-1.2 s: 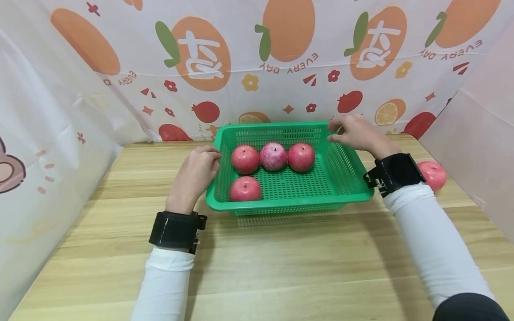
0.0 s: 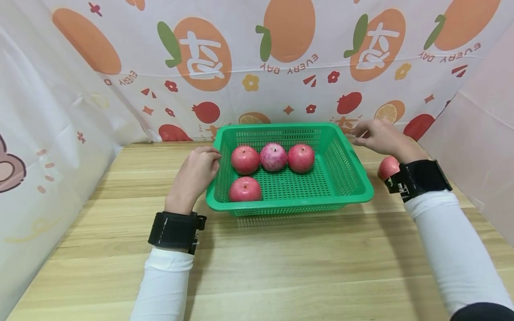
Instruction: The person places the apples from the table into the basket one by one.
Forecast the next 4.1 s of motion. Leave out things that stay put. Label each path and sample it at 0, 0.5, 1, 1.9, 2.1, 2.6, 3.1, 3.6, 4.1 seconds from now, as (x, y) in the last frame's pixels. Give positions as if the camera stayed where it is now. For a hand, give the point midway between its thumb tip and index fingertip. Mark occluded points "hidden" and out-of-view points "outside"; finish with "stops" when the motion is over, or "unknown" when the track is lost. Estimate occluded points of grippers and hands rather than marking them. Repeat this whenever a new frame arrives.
right hand: (340, 139) (351, 142) (356, 143) (368, 149) (370, 150) (376, 154) (380, 163) (370, 167) (365, 170)

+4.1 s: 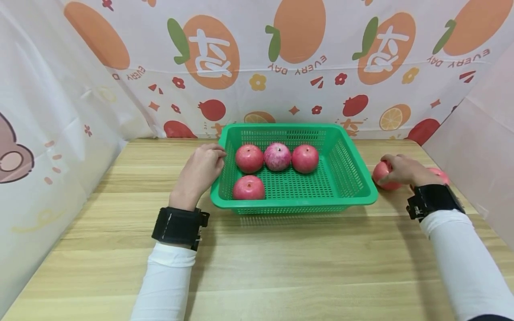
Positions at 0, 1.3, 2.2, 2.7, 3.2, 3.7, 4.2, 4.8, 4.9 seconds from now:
red apple with green stem: (389, 176) (386, 148) (375, 142) (370, 141) (365, 141) (359, 139) (352, 139) (345, 139) (343, 140)
right hand: (369, 172) (368, 142) (359, 138) (354, 137) (350, 138) (341, 137) (334, 136) (327, 137) (325, 137)

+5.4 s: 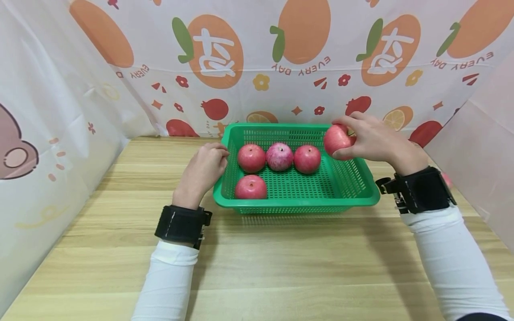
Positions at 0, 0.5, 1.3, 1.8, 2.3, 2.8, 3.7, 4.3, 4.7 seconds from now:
red apple with green stem: (339, 142) (332, 144) (320, 151) (313, 153) (304, 157) (299, 162) (290, 165) (282, 172) (280, 175)
right hand: (320, 140) (313, 143) (302, 151) (295, 152) (286, 158) (280, 163) (271, 167) (264, 176) (262, 180)

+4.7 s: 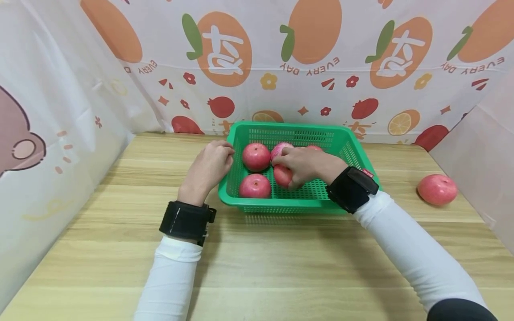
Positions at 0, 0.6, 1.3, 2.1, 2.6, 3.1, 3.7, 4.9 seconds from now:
red apple with green stem: (286, 175) (287, 182) (286, 189) stops
right hand: (267, 179) (266, 185) (266, 193) (266, 194) (270, 176) (289, 167) (306, 156) (335, 156)

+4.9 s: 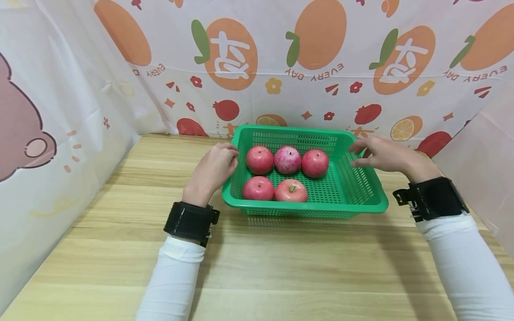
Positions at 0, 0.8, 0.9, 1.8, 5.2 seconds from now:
right hand: (339, 160) (354, 162) (355, 163) (371, 170) (417, 195)

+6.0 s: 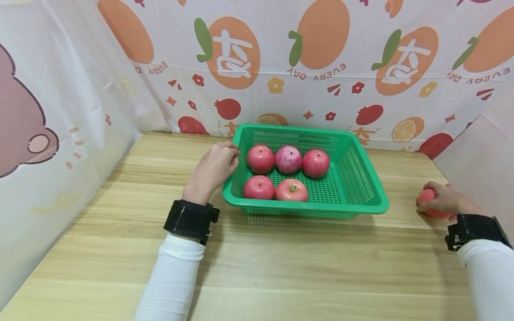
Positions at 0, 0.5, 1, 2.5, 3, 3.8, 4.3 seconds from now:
pinkish red apple: (434, 188) (432, 181) (426, 173) (395, 159) (382, 154) (360, 151) (346, 151)

